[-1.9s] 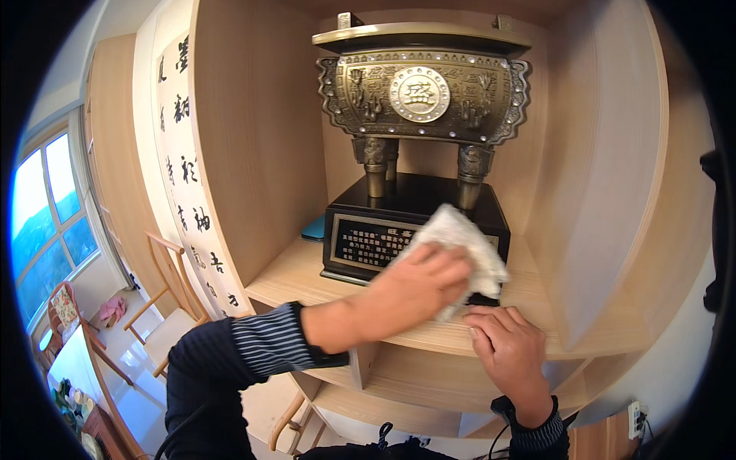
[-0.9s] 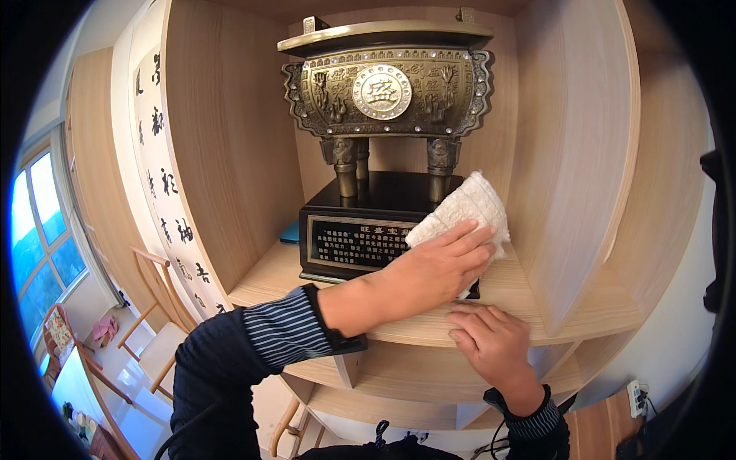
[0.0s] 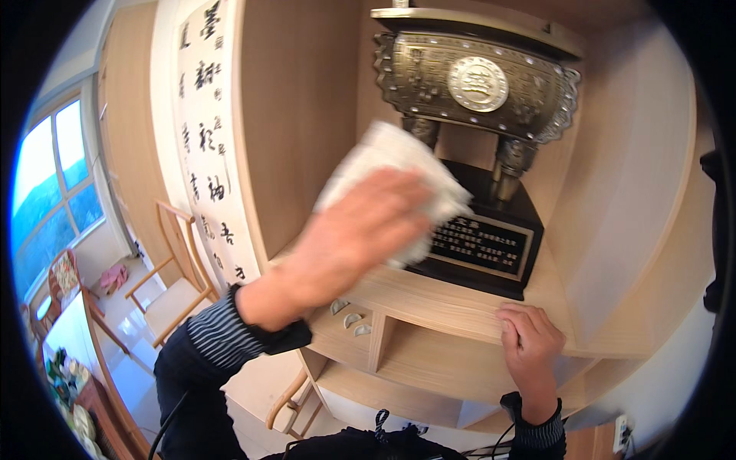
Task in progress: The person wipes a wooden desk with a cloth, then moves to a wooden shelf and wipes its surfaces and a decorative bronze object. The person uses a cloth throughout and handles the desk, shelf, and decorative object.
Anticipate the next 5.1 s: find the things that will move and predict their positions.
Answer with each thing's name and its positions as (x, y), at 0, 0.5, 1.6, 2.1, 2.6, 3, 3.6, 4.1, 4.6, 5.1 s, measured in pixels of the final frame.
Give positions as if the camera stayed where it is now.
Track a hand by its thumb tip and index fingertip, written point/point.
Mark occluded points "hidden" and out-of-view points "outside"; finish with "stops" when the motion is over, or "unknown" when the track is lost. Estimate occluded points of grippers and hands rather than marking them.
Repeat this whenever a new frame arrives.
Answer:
white cleaning cloth: (393, 178) (339, 207) (382, 191) (329, 155) (351, 168) (379, 195) (338, 155) (378, 169) (323, 166) (395, 196)
left hand: (386, 236)/(400, 222) (309, 225)/(324, 211) (363, 220)/(376, 199) (319, 189)/(327, 163) (340, 197)/(349, 176) (359, 219)/(373, 200) (331, 185)/(337, 163) (376, 187)/(377, 173) (321, 172)/(321, 156) (377, 224)/(390, 209)

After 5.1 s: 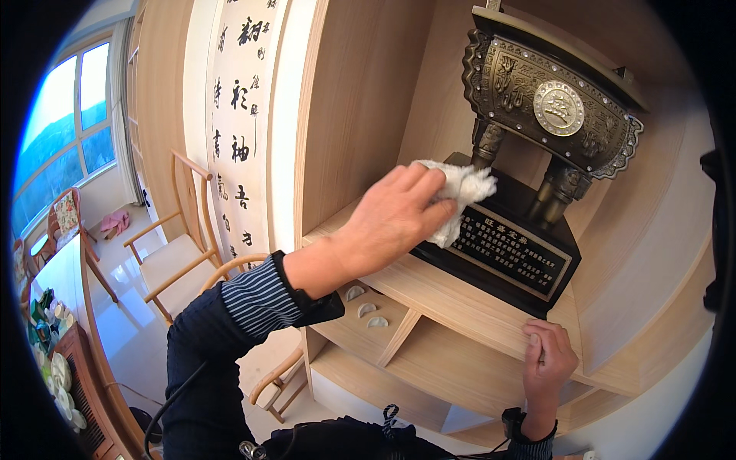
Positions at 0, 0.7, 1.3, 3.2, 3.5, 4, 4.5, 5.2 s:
white cleaning cloth: (454, 195) (367, 221) (405, 237) (518, 303) (552, 323) (452, 270) (572, 335) (532, 333)
left hand: (430, 219)/(446, 207) (347, 237)/(361, 223) (406, 271)/(419, 249) (308, 214)/(310, 209) (308, 215)/(309, 210) (308, 214)/(311, 208) (306, 215)/(310, 211) (302, 209)/(306, 204)
right hand: (537, 332)/(532, 333) (534, 336)/(531, 334) (530, 338)/(529, 332) (490, 342)/(510, 306) (515, 346)/(548, 322) (375, 305)/(421, 264) (541, 362)/(563, 339) (509, 367)/(528, 333)

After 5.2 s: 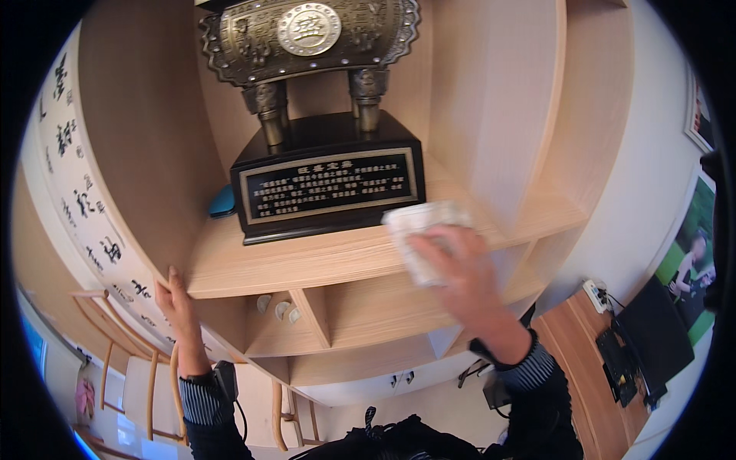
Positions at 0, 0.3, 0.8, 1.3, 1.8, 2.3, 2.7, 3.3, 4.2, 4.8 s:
white cleaning cloth: (425, 236) (462, 229) (245, 264) (225, 235) (186, 280) (90, 44) (184, 276) (295, 266) (475, 239) (464, 245)
left hand: (171, 269)/(173, 261) (180, 268)/(179, 263) (189, 269)/(186, 250) (216, 322)/(219, 306) (233, 323)/(226, 303) (233, 323)/(231, 307) (228, 332)/(230, 322) (214, 346)/(217, 338) (239, 324)/(233, 313) (231, 320)/(230, 313)
right hand: (428, 278)/(418, 240) (456, 267)/(455, 229) (240, 321)/(228, 260) (204, 280)/(219, 228) (204, 286)/(173, 260) (116, 65)/(74, 68) (207, 303)/(173, 295) (326, 302)/(295, 294) (469, 271)/(457, 253) (455, 275)/(447, 254)

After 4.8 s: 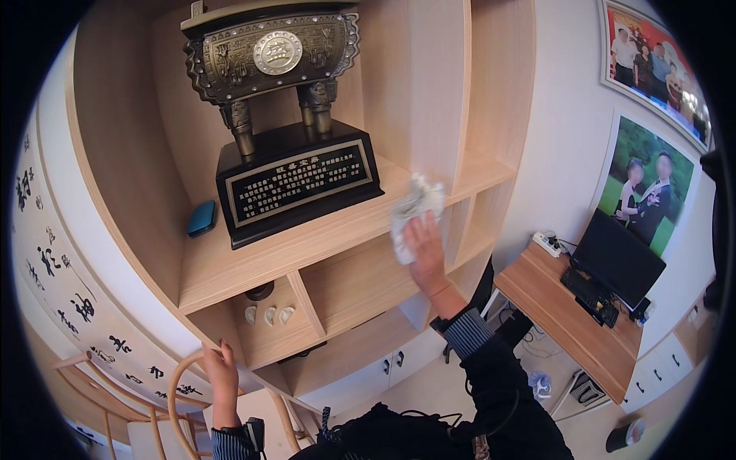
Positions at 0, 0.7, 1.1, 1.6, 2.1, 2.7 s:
white cleaning cloth: (416, 214) (490, 226) (495, 197) (457, 197) (457, 264) (465, 240)
left hand: (223, 342)/(220, 336) (220, 341)/(221, 347) stops
right hand: (415, 242)/(405, 224) (504, 226)/(511, 208) (490, 208)/(502, 190) (449, 224)/(448, 197) (461, 285)/(452, 263) (461, 259)/(467, 236)

